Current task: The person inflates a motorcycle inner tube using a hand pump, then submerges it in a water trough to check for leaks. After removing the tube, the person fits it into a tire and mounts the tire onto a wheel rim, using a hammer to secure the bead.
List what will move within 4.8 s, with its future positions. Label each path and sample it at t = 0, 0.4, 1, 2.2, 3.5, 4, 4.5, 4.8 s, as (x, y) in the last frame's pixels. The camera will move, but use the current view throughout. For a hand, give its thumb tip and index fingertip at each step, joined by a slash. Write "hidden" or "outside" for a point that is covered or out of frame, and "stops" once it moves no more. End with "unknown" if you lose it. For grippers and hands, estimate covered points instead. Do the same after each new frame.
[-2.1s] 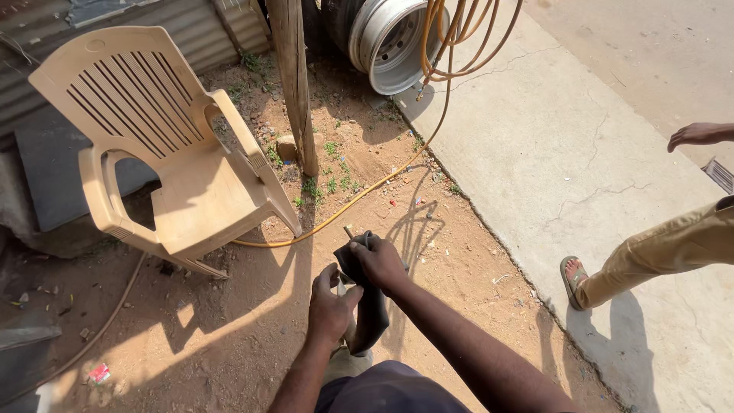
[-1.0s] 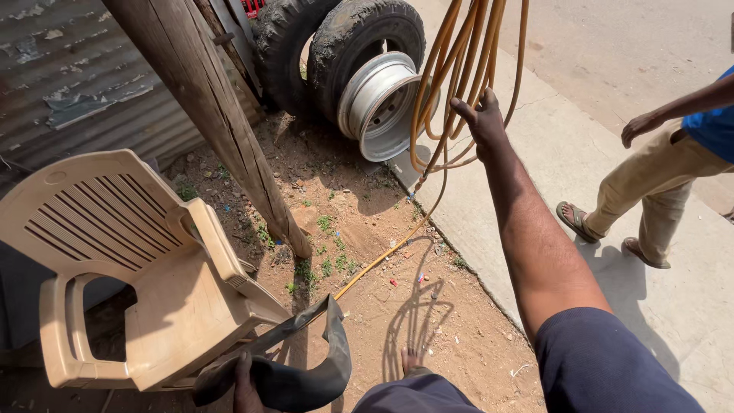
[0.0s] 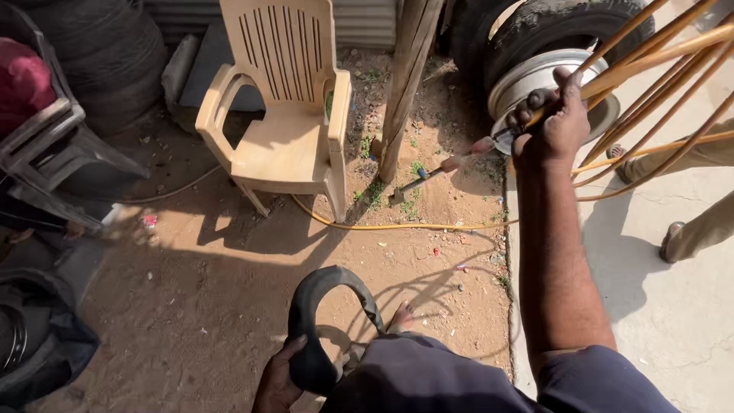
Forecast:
black rubber inner tube: (305, 315) outside outside outside outside outside outside outside
orange air hose with inflator nozzle: (585, 89) (521, 259) (362, 260) (239, 381) outside outside outside outside
left hand: (305, 335)/(316, 333) outside/(253, 396) outside outside outside outside outside outside
right hand: (574, 83)/(556, 80) (504, 257)/(494, 257) (331, 259)/(337, 274) (226, 400)/(260, 381) outside outside outside outside

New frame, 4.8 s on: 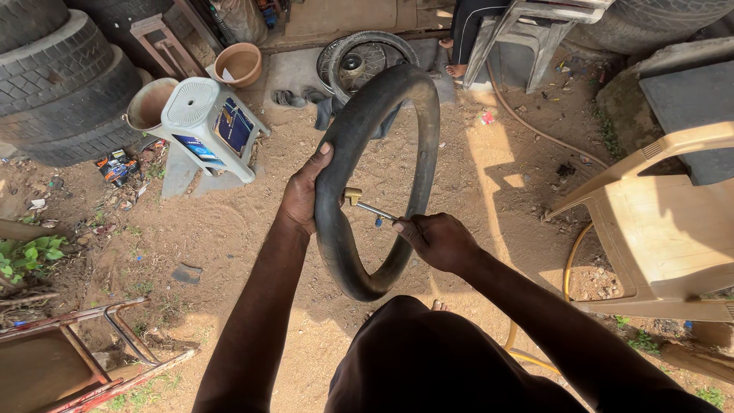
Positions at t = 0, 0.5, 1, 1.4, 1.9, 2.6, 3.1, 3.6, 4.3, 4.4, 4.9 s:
black rubber inner tube: (335, 184) (330, 182) (322, 183) (324, 183) (329, 185) (358, 172) (298, 128) (239, 32) outside outside outside
orange air hose with inflator nozzle: (388, 216) (389, 215) (385, 213) (385, 214) (385, 213) (394, 203) (460, 201) (394, 167) stops
left hand: (324, 146)/(343, 161) (313, 143)/(341, 159) (304, 146)/(337, 152) (305, 145)/(337, 152) (307, 144)/(338, 153) (332, 130)/(358, 141) (263, 143)/(296, 154) (219, 91)/(255, 106) outside outside outside
right hand: (398, 226)/(403, 232) (399, 223)/(408, 233) (396, 223)/(409, 233) (396, 225)/(411, 235) (401, 227)/(410, 232) (424, 211)/(438, 223) (449, 133)/(457, 141) (425, 147)/(431, 147) (614, 66)/(612, 84) (660, 70)/(659, 88) outside

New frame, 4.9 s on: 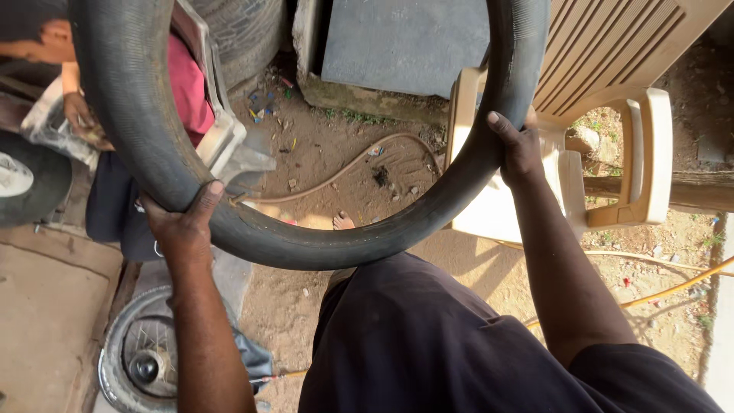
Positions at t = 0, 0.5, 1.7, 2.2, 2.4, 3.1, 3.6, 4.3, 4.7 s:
black rubber inner tube: (304, 247) (326, 111) outside outside stops
grey stone slab lid: (404, 44) (404, 44) (404, 44) (404, 44) (404, 44) (391, 25) (406, 16) (438, 4) outside
left hand: (216, 186)/(156, 163) outside outside outside/(289, 5) outside outside/(323, 6) outside outside outside
right hand: (493, 115)/(508, 98) (510, 40)/(518, 40) (420, 42)/(416, 54) (397, 71)/(397, 81) (396, 75)/(393, 82) (397, 95)/(387, 118) (393, 90)/(377, 109) (435, 86)/(418, 110) (458, 91)/(448, 106)

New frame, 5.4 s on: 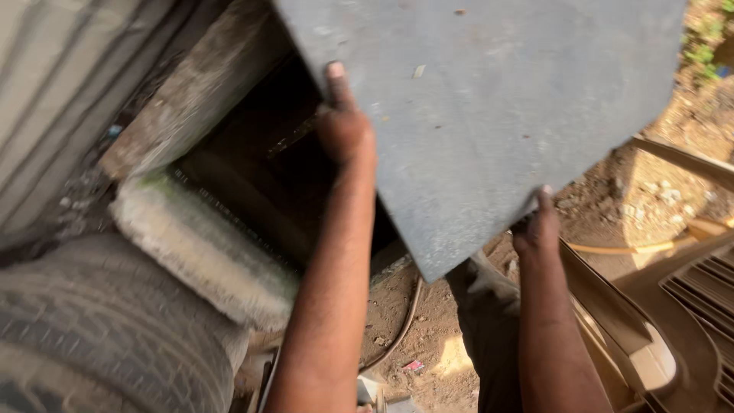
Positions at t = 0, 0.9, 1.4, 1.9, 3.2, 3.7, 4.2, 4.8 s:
black rubber inner tube: outside outside outside outside (131, 349) (196, 352) (244, 345) (277, 340)
grey stone slab lid: (482, 103) (494, 150) stops
left hand: (337, 66)/(352, 98) outside outside outside (206, 317)/(29, 333) (241, 315)/(151, 329) (254, 332)/(176, 358) (244, 314)/(192, 332)
right hand: (549, 187)/(529, 187) (359, 336)/(369, 326) outside (266, 391)/(286, 352) (375, 325)/(383, 307) (386, 317)/(385, 300) (404, 278)/(402, 260) (362, 186)/(345, 168)

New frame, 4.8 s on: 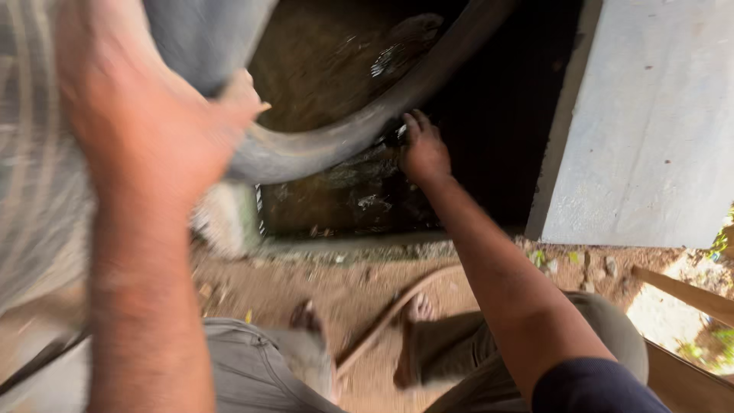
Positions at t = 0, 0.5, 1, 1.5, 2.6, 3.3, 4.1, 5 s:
black rubber inner tube: (287, 155) (298, 172) (309, 148) (317, 139) (304, 146) (289, 145) (358, 120) (371, 114)
left hand: (236, 91)/outside (230, 72)/outside (252, 85)/outside (268, 101)/(189, 1) (274, 100)/outside (271, 85)/outside (304, 76)/(305, 41) (311, 97)/(311, 37)
right hand: (406, 148)/(406, 112) (398, 154)/(394, 113) (369, 162)/(344, 112) (369, 161)/(344, 116) (325, 172)/(324, 115) (314, 159)/(316, 108) (424, 135)/(406, 106) (430, 144)/(425, 112)

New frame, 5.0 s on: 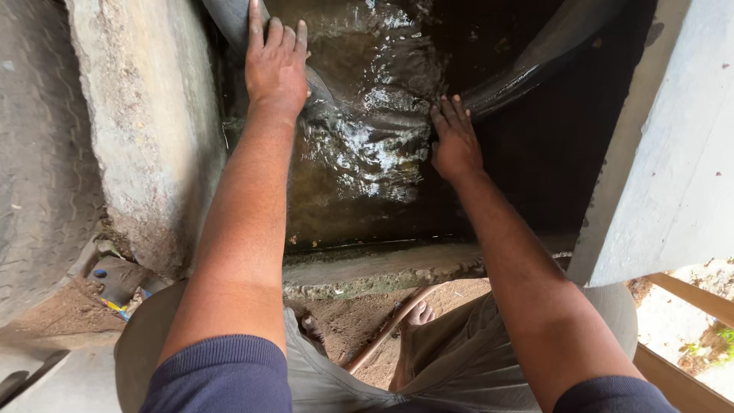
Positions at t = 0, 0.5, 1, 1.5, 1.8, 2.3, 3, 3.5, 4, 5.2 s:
black rubber inner tube: (373, 112) (365, 117) (382, 96) (354, 108) (355, 110) (380, 119) (364, 116) (366, 124) (364, 120) (318, 103)
left hand: (302, 91)/(300, 19) (303, 94)/(293, 17) (357, 110)/(325, 44) (319, 105)/(308, 17) (297, 97)/(281, 6) (316, 107)/(310, 42) (297, 87)/(302, 47) (294, 82)/(305, 50) (304, 93)/(311, 81) (386, 129)/(378, 102)
right hand: (439, 144)/(434, 108) (428, 141)/(428, 102) (444, 121)/(425, 83) (417, 139)/(399, 107) (427, 135)/(411, 109) (472, 125)/(456, 100) (464, 132)/(445, 99) (462, 133)/(446, 101) (462, 135)/(446, 100) (413, 146)/(404, 113)

